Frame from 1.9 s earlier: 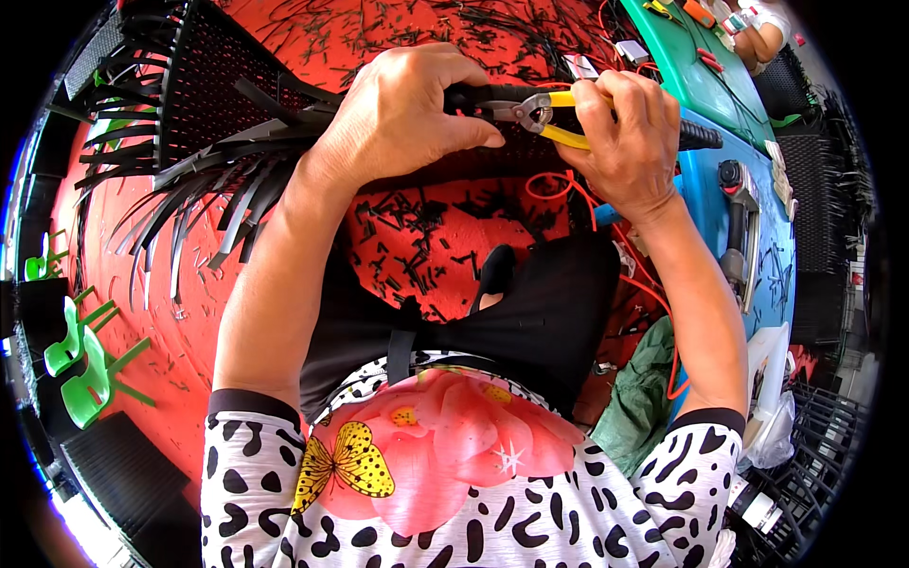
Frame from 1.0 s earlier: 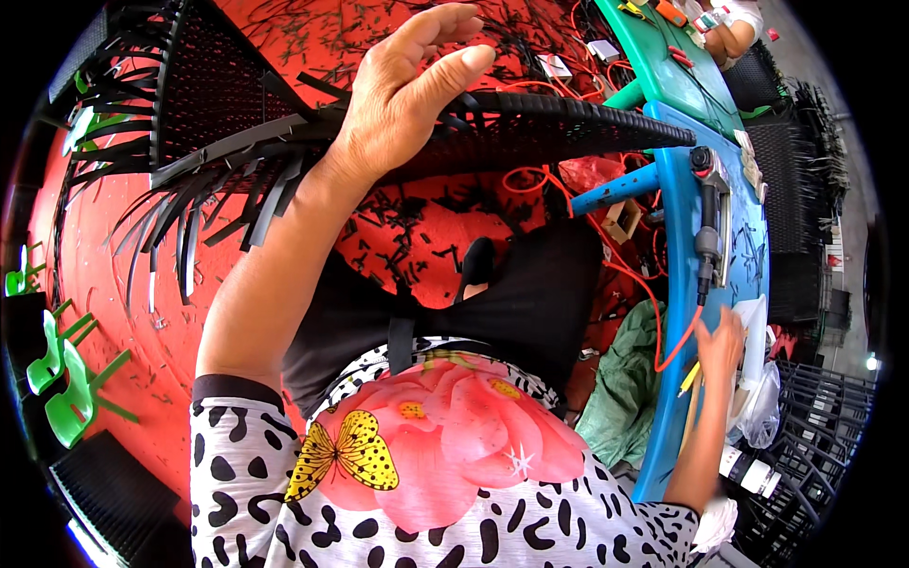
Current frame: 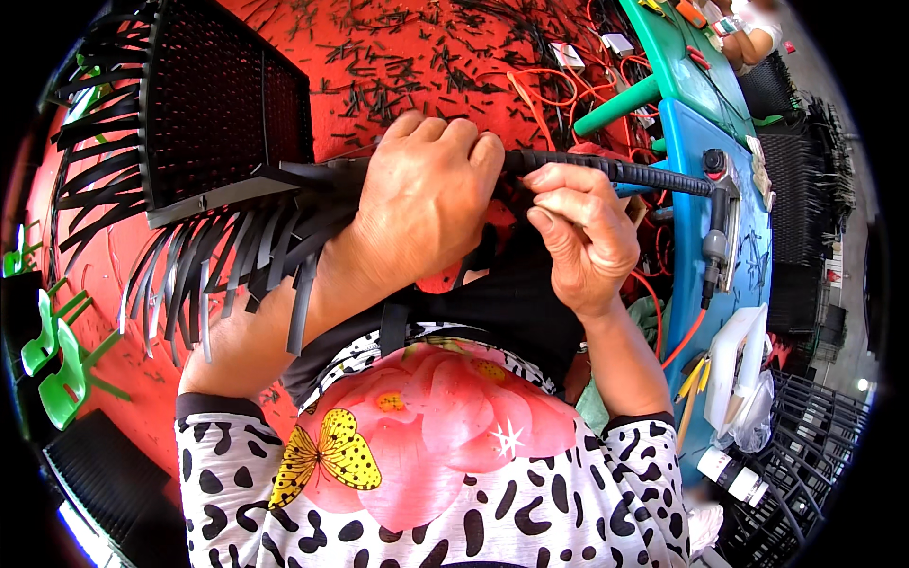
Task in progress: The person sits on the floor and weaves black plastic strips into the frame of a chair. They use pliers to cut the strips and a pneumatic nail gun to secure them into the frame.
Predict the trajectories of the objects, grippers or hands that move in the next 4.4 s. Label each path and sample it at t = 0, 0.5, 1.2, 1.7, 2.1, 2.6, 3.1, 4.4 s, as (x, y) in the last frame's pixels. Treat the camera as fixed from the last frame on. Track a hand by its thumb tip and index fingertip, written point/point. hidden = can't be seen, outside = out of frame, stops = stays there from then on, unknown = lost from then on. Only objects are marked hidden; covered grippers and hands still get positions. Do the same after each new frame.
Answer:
black woven chair frame: (301, 163) (305, 167) (298, 162) (319, 157) (333, 150) (338, 150) (339, 150) (319, 97)
black plastic strip: (523, 192) (566, 178) (542, 63) (510, 90) (503, 135) (502, 136) (506, 136) (503, 116)
left hand: (475, 179)/(485, 154) (486, 173)/(474, 162) (495, 170)/(486, 141) (489, 182)/(472, 164) (486, 188)/(471, 172) (484, 183)/(473, 165) (480, 183)/(471, 162) (473, 99)/(485, 60)
right hand: (525, 208)/(537, 202) (541, 185)/(536, 197) (511, 80)/(541, 108) (496, 72)/(499, 67) (526, 114)/(524, 105) (510, 121)/(497, 114) (509, 127)/(506, 115) (523, 149)/(523, 134)

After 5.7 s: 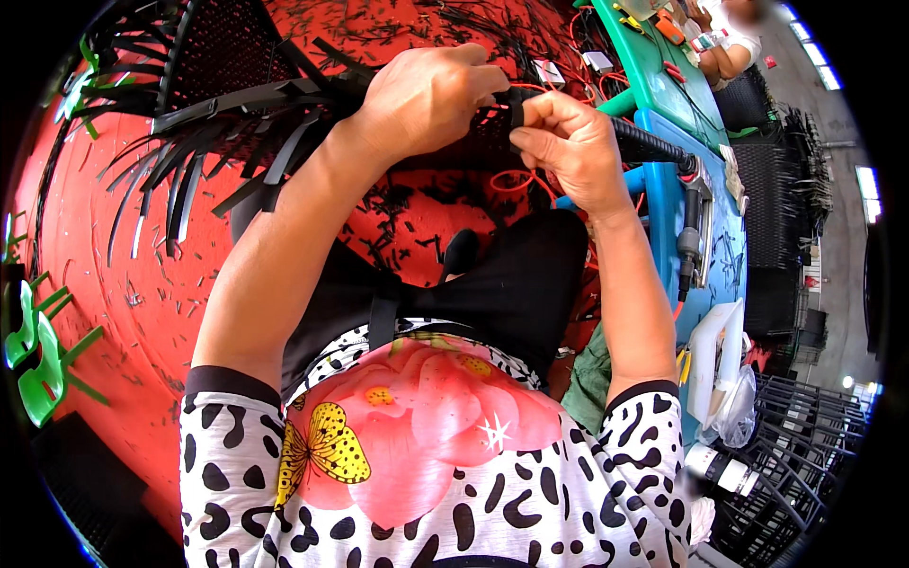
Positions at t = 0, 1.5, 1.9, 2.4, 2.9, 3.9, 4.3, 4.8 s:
black woven chair frame: (315, 92) (314, 94) (320, 89) (328, 95) (333, 97) (340, 89) (344, 88) (330, 94)
black plastic strip: (517, 111) (497, 82) (498, 85) (497, 111) (501, 112) (492, 78) stops
left hand: (480, 93)/(492, 82) (475, 86)/(490, 75) (474, 90)/(490, 74) (473, 105)/(491, 86) (475, 111)/(496, 90) (466, 99)/(485, 79) (465, 99)/(477, 85) (477, 93)/(463, 89)
right hand: (508, 139)/(515, 122) (488, 112)/(511, 76) (484, 111)/(512, 81) (474, 98)/(472, 104) (471, 106)/(462, 104) (489, 79)/(498, 71) (497, 63)/(507, 64) (503, 61)/(515, 61)

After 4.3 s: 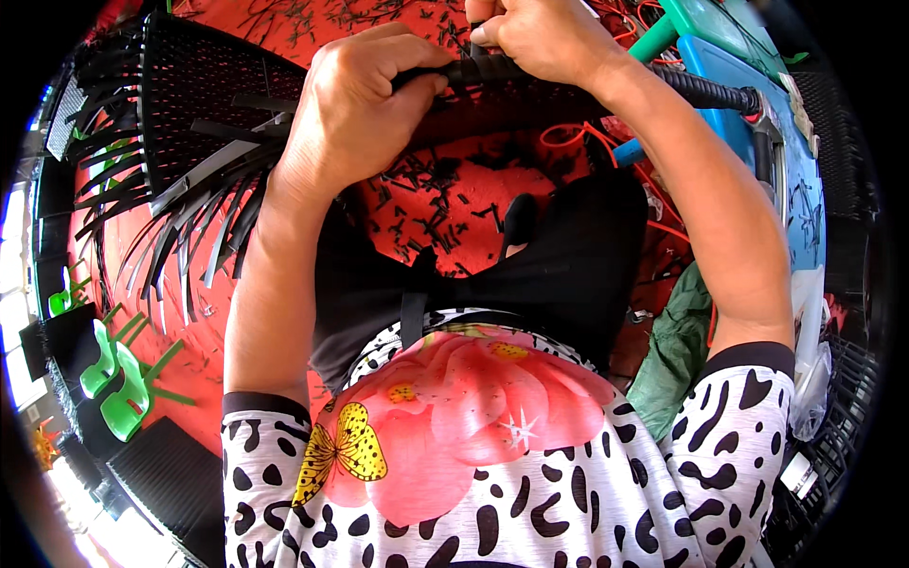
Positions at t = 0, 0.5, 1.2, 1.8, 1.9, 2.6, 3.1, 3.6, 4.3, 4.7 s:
black woven chair frame: (291, 121) (289, 125) (280, 119) (259, 118) (253, 123) (266, 153) (278, 175) (279, 176) (288, 173) (296, 164)
black plastic strip: (476, 43) (476, 42) (474, 55) (472, 69) (472, 71) (462, 108) (521, 187) (470, 95) (466, 81) (464, 97)
left hand: (435, 82)/(443, 60) (453, 67)/(442, 64) outside/(419, 9) outside outside (445, 119)/(441, 104) (477, 142)/(452, 130) (480, 151)/(457, 115) (474, 154)/(435, 144) (459, 152)/(439, 129)
right hand: (473, 23)/(485, 20) (476, 18)/(489, 14) (466, 15)/(474, 8) (439, 69)/(437, 44) (447, 71)/(454, 57) (475, 130)/(476, 124) (487, 202)/(498, 225) (438, 68)/(470, 88) (469, 75)/(458, 64) (477, 106)/(464, 83)

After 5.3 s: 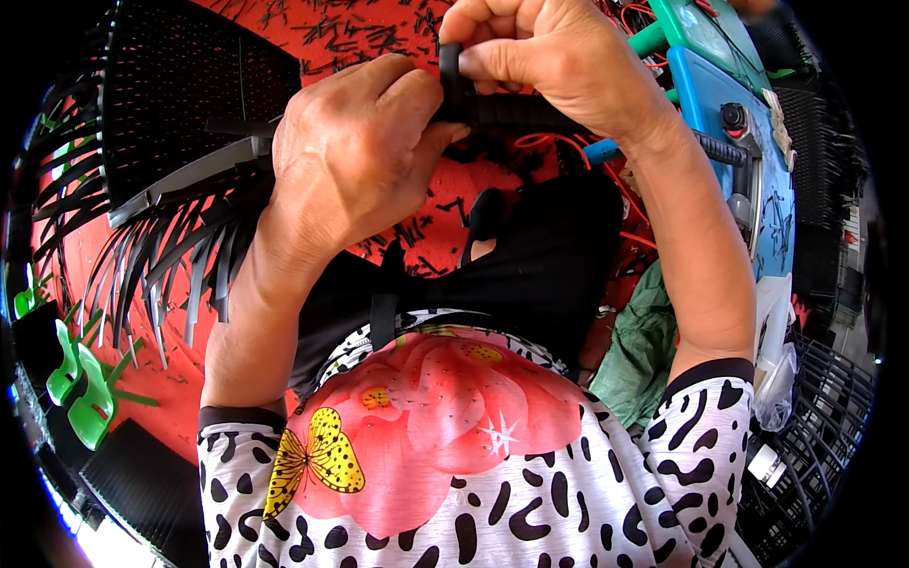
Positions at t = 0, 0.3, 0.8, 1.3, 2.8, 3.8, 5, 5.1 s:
black woven chair frame: (270, 135) (272, 132) (270, 128) (268, 127) (254, 114) (250, 93) stops
black plastic strip: (450, 71) (457, 68) (454, 66) (453, 65) (457, 50) (485, 98) (505, 37) (501, 32)
left hand: (448, 127)/(415, 116) (439, 126)/(424, 102) (432, 122)/(418, 102) (447, 122)/(416, 109) (429, 99)/(408, 81) (436, 61)/(442, 33) (443, 23)/outside (445, 24)/outside
right hand: (457, 59)/(443, 53) (459, 60)/(443, 50) (455, 62)/(447, 51) (447, 61)/(452, 58) (471, 64)/(478, 26) (463, 92)/(481, 100) (502, 60)/outside (497, 53)/outside

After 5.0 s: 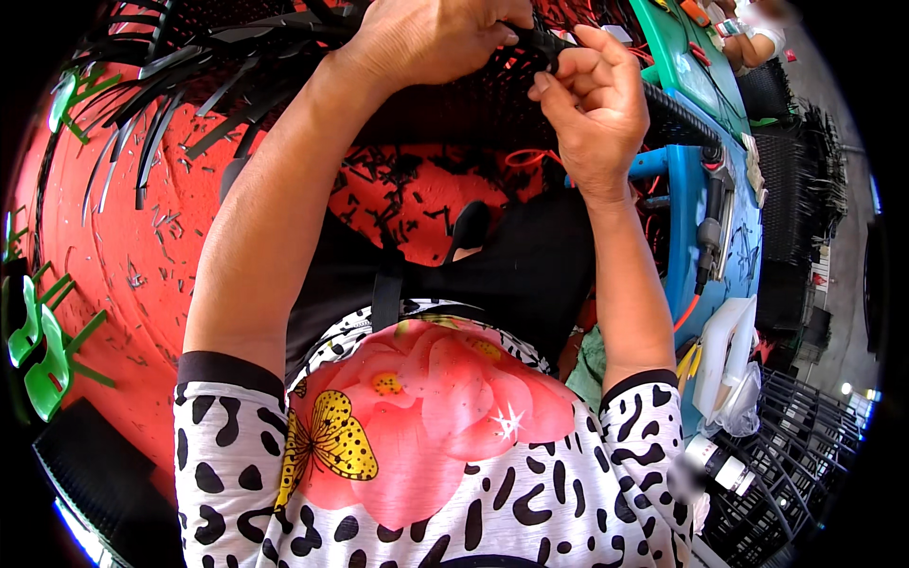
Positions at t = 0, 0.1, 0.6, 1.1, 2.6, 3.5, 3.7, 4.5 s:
left hand: (500, 35)/(513, 18) (501, 36)/(511, 18) (507, 37)/(516, 20) (496, 47)/(500, 35) (498, 46)/(503, 35) (499, 48)/(498, 39) (503, 54)/(498, 42) (500, 56)/(500, 42)
right hand: (539, 75)/(577, 30) (537, 68)/(579, 27) (517, 63)/(550, 54) (518, 62)/(545, 70) (524, 79)/(545, 79) (537, 66)/(545, 74) (532, 67)/(548, 75) (531, 72)/(549, 58)

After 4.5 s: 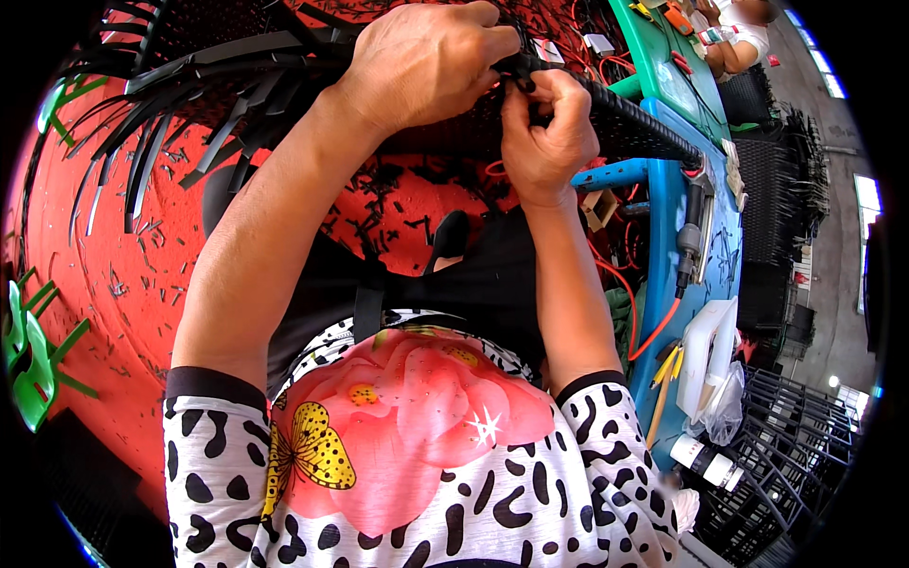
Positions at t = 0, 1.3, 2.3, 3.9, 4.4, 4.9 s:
black woven chair frame: (315, 64) (320, 50) (306, 64) (326, 95) (320, 110) (439, 176)
black plastic strip: (521, 77) (509, 63) (512, 87) (480, 100) (489, 121) hidden
left hand: (485, 70)/(486, 56) (481, 60)/(491, 30) (479, 91)/(490, 64) (472, 118)/(485, 93) (473, 144)/(467, 117) (435, 198)/(435, 197)
right hand: (515, 86)/(533, 73) (502, 75)/(518, 65) (505, 107)/(535, 84) (488, 90)/(496, 90) (494, 103)/(512, 115) (459, 190)/(453, 186)

